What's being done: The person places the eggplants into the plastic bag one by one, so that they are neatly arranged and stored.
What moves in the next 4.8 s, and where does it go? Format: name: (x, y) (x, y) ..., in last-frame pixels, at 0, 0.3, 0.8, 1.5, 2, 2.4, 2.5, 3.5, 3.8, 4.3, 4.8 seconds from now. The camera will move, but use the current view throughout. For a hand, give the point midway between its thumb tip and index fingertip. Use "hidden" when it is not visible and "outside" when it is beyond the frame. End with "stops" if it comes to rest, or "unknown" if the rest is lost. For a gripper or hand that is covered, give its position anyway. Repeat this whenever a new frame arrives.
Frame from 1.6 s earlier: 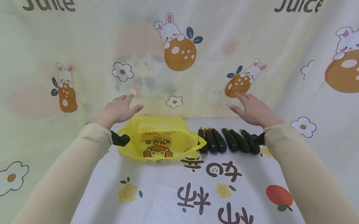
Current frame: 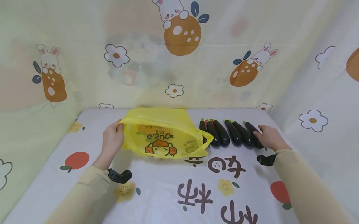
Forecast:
dark purple eggplant: (254, 134) (254, 135) (254, 134) (222, 124) (157, 132) (148, 128) (149, 128) (155, 132) stops
right hand: (260, 129) (261, 133) (261, 133) (230, 127) (170, 138) (160, 134) (160, 132) (156, 135) (228, 115) (250, 127) (247, 129)

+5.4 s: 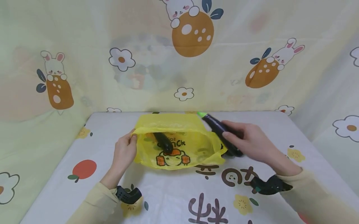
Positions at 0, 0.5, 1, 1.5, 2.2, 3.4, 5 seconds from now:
dark purple eggplant: (220, 129) (173, 138) (169, 133) (168, 134) (177, 140) stops
dark purple eggplant: (250, 141) (250, 141) (250, 141) (250, 141) (250, 141) (249, 140) (183, 135)
right hand: (227, 128) (184, 142) (178, 134) (177, 137) (182, 140) (257, 137) (194, 140)

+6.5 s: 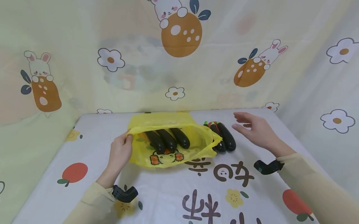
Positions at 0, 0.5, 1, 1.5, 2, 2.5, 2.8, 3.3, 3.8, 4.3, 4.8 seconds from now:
dark purple eggplant: (227, 137) (227, 137) (226, 135) (231, 122) (179, 143) (181, 128) hidden hidden hidden (194, 135) (194, 135)
right hand: (236, 121) (233, 131) (232, 133) (237, 120) (190, 142) (188, 132) (194, 132) (195, 135) (189, 117) (225, 127) (223, 136)

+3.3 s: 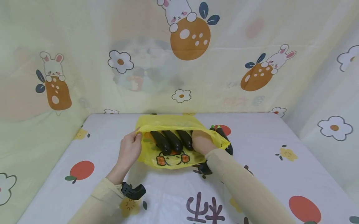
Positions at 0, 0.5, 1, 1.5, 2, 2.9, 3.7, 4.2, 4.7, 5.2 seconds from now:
dark purple eggplant: (225, 139) (225, 139) (225, 139) (224, 138) (229, 122) (162, 145) (163, 134) (163, 134) (171, 140) (171, 140)
left hand: (149, 138) (148, 131) (148, 130) (148, 130) (148, 130) (148, 129) (148, 129) (147, 129) (149, 129) (150, 130)
right hand: (200, 138) (196, 120) (231, 130) (229, 140) (233, 119) (170, 144) (170, 135) (170, 138) (188, 138) (238, 129)

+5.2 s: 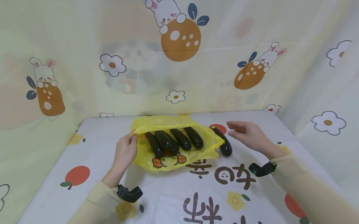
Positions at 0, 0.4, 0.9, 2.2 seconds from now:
dark purple eggplant: (223, 141) (223, 141) (225, 135) (177, 136)
right hand: (232, 128) (227, 137) (231, 133) (181, 136)

